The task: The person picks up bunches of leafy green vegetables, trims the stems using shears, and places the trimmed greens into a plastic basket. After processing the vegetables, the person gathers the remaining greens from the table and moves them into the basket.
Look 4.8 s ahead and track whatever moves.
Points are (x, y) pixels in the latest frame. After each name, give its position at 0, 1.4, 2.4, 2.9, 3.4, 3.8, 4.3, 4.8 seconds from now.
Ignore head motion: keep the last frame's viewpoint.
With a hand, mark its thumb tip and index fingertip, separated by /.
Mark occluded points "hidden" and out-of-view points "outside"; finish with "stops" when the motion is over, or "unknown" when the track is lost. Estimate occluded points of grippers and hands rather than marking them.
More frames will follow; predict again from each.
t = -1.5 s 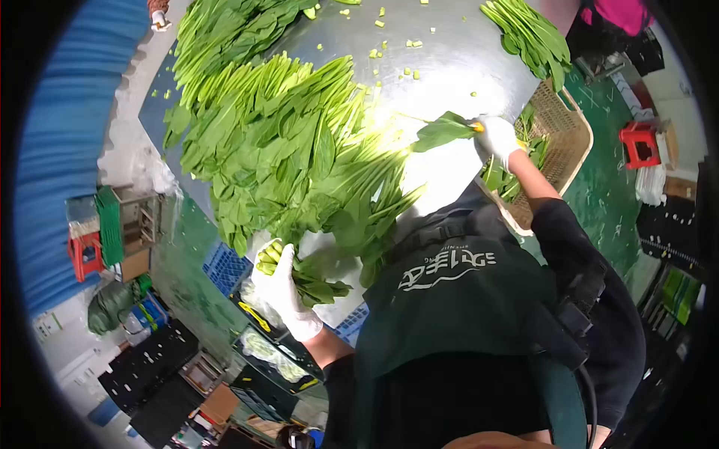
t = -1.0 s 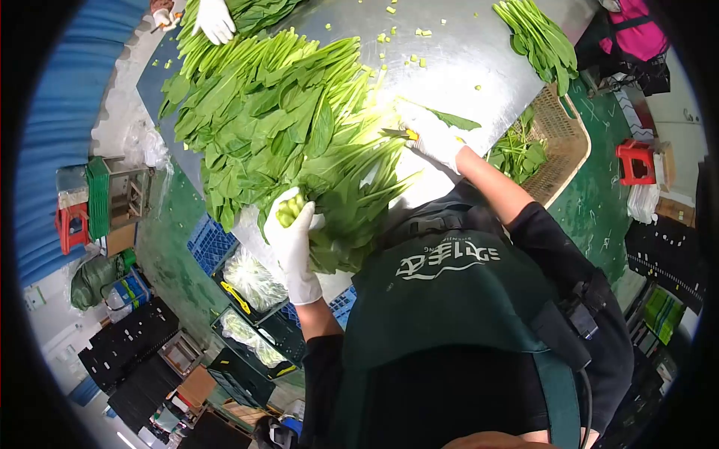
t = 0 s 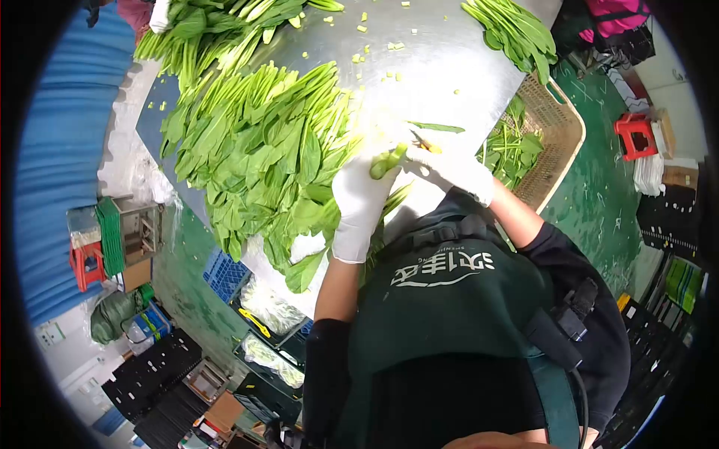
orange utility knife: (434, 149) (441, 168) (438, 139) (432, 144) (434, 150) (403, 143) (436, 142) (562, 148)
bunch of leafy greens: (384, 166) (287, 265) (297, 224) (380, 162) (366, 171) (361, 187) (391, 170) (265, 208)
left hand: (396, 171)/(383, 162) (285, 240)/(262, 233) (313, 212)/(297, 206) (393, 166)/(384, 155) (378, 166)/(367, 158) (372, 161)/(364, 148) (398, 161)/(395, 142) (197, 212)/(188, 202)
right hand: (409, 160)/(397, 130) (429, 170)/(421, 162) (417, 136)/(419, 139) (405, 157)/(403, 138) (423, 158)/(423, 152) (375, 155)/(368, 139) (416, 155)/(407, 146) (553, 164)/(548, 159)

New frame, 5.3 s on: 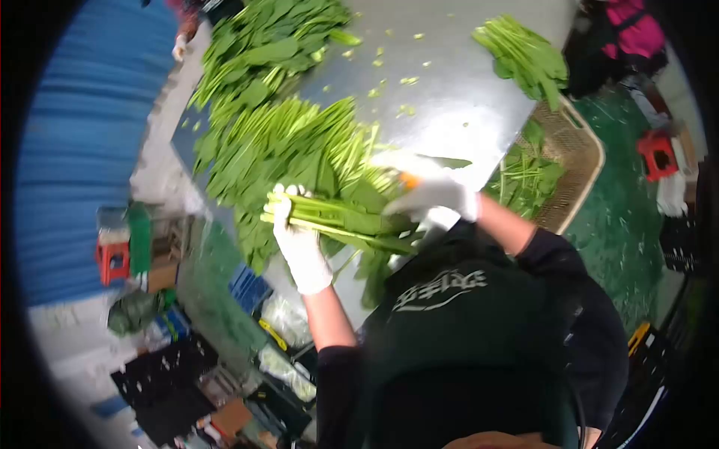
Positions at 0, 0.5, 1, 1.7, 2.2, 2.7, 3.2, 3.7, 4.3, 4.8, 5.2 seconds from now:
orange utility knife: (411, 180) (481, 100) (473, 101) (536, 168) (418, 185) (426, 187) (441, 188) (434, 183) (418, 171) (425, 171) (429, 182)
bunch of leafy greens: (339, 218) (460, 86) (522, 60) hidden hidden hidden hidden hidden hidden hidden hidden
bunch of leafy greens: hidden hidden hidden hidden (372, 230) (364, 239) (350, 234) (367, 234) (328, 273) (350, 260) (348, 250)
left hand: (281, 200)/(277, 186) (371, 158)/(373, 151) (350, 240)/(352, 234) (379, 256)/(372, 249) (359, 258)/(350, 250) (395, 210)/(389, 202) (359, 219)/(358, 220) (396, 195)/(389, 184) (305, 240)/(314, 237) (378, 230)/(372, 224) (388, 222)/(384, 206)
right hand: (390, 210)/(380, 165) (478, 117)/(474, 107) (460, 102)/(460, 94) (532, 168)/(530, 162) (411, 185)/(406, 181) (412, 197)/(414, 187) (428, 194)/(430, 189) (427, 188)/(428, 182) (411, 178)/(415, 175) (403, 165)/(403, 174) (411, 174)/(410, 185)

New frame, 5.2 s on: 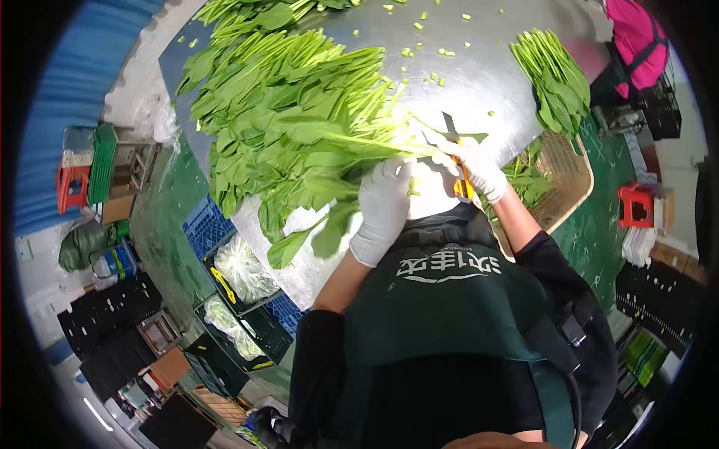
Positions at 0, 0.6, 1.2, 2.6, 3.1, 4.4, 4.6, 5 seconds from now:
orange utility knife: (458, 157) (460, 163) (452, 164) (450, 160) (574, 201) (424, 142) (421, 155) (463, 162)
bunch of leafy greens: (351, 208) (410, 163) (294, 187) (378, 167) (324, 174) (284, 217) (267, 254) (282, 246)
left hand: (403, 187)/(404, 169) (419, 165)/(414, 156) (221, 176)/(218, 161) (345, 118)/(336, 108) (234, 135)/(235, 131) (197, 210)/(195, 199) (198, 247)/(196, 238) (265, 212)/(265, 210)
right hand: (443, 143)/(436, 154) (440, 159)/(438, 153) (439, 173)/(442, 164) (443, 165)/(443, 156) (568, 201)/(571, 191) (414, 150)/(415, 143) (418, 154)/(416, 150) (451, 172)/(448, 164)

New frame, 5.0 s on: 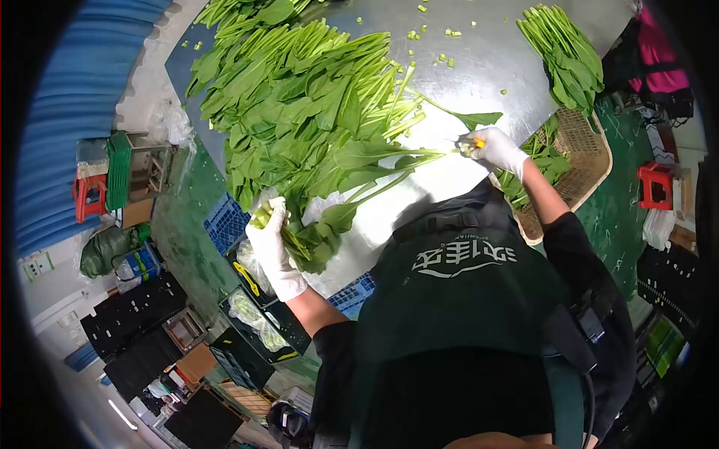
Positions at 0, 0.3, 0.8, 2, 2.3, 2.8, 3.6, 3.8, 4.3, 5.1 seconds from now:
orange utility knife: (479, 143) (483, 124) (467, 120) (417, 187) (523, 179) (510, 122) (564, 32) (483, 67) (521, 127) (472, 113)
bunch of leafy greens: (298, 236) (313, 221) (328, 246) (351, 237) (362, 212) (454, 133) (568, 43) (566, 45) hidden hidden
leafy offcuts: hidden hidden hidden (379, 194) (476, 186) hidden hidden hidden hidden hidden
left hand: (279, 203)/(279, 202) (310, 190)/(310, 192) (387, 223)/(383, 218) (380, 209)/(372, 208) (347, 160)/(342, 149) (379, 62)/(384, 63) (376, 110)/(355, 91) (355, 75)/(323, 38) (384, 162)/(373, 138) (365, 236)/(348, 220)
right hand: (467, 153)/(463, 145) (472, 129)/(470, 110) (444, 123)/(445, 126) (415, 196)/(401, 179) (517, 177)/(515, 171) (499, 151)/(481, 113) (550, 32)/(558, 11) (473, 74)/(468, 59) (516, 126)/(514, 120) (455, 121)/(458, 122)

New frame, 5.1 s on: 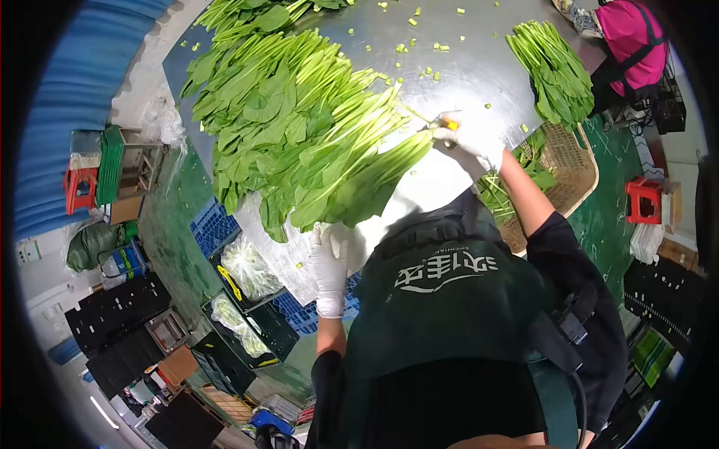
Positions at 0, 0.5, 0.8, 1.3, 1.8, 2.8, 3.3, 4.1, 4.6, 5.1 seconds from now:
orange utility knife: (453, 126) (451, 144) (464, 155) (479, 154) (528, 151) (416, 157) (438, 146) (447, 138) (450, 139) (413, 123)
bunch of leafy greens: (376, 177) (352, 168) (413, 159) (411, 161) (345, 196) (367, 183) (317, 216) (407, 149) (391, 153) (387, 161)
left hand: (344, 243)/(328, 227) (402, 171)/(397, 157) (429, 165)/(414, 157) (429, 163)/(417, 155) (369, 178)/(358, 167) (372, 167)/(371, 162) (289, 174)/(297, 169) (411, 147)/(407, 137) (404, 147)/(397, 148) (367, 106)/(366, 99)
right hand: (436, 133)/(438, 134) (430, 145)/(429, 151) (442, 154)/(438, 152) (468, 152)/(470, 151) (506, 143)/(505, 143) (408, 158)/(413, 155) (432, 143)/(430, 140) (426, 131)/(420, 129) (437, 149)/(434, 139) (391, 133)/(395, 135)

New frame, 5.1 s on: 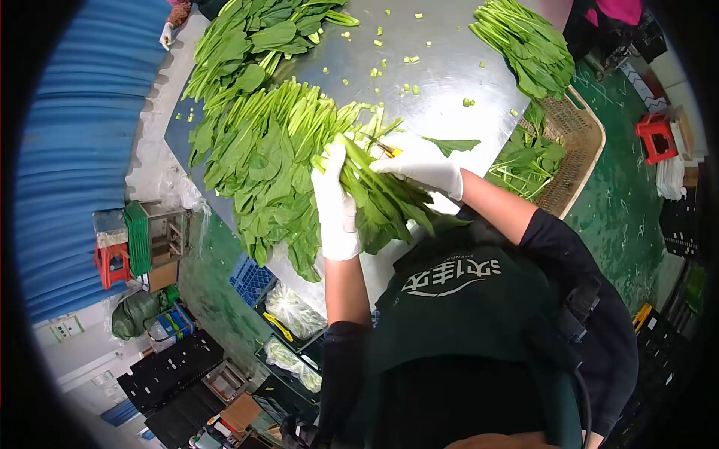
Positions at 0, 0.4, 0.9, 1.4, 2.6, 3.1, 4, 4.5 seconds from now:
orange utility knife: (394, 152) (407, 148) (472, 121) (420, 147) (392, 127) (439, 169) (396, 152) (398, 123)
bunch of leafy greens: (380, 193) (384, 191) (323, 226) (329, 224) (291, 255) (283, 267) (287, 295) (289, 298)
long-stemmed leaf: hidden (403, 181) (536, 140) hidden hidden hidden hidden hidden
single leafy stalk: hidden hidden hidden hidden (370, 212) (383, 215) (412, 218) (412, 218)
left hand: (347, 150)/(346, 142) (364, 150)/(361, 146) (267, 198)/(267, 193) (334, 205)/(328, 203) (219, 270)/(219, 262) (220, 282)/(225, 276) (265, 282)/(255, 279) (263, 282)/(256, 281)
right hand: (376, 167)/(382, 167) (384, 162)/(389, 163) (464, 135)/(464, 120) (408, 161)/(405, 161) (389, 129)/(387, 123) (435, 172)/(430, 171) (389, 161)/(390, 147) (374, 120)/(377, 127)

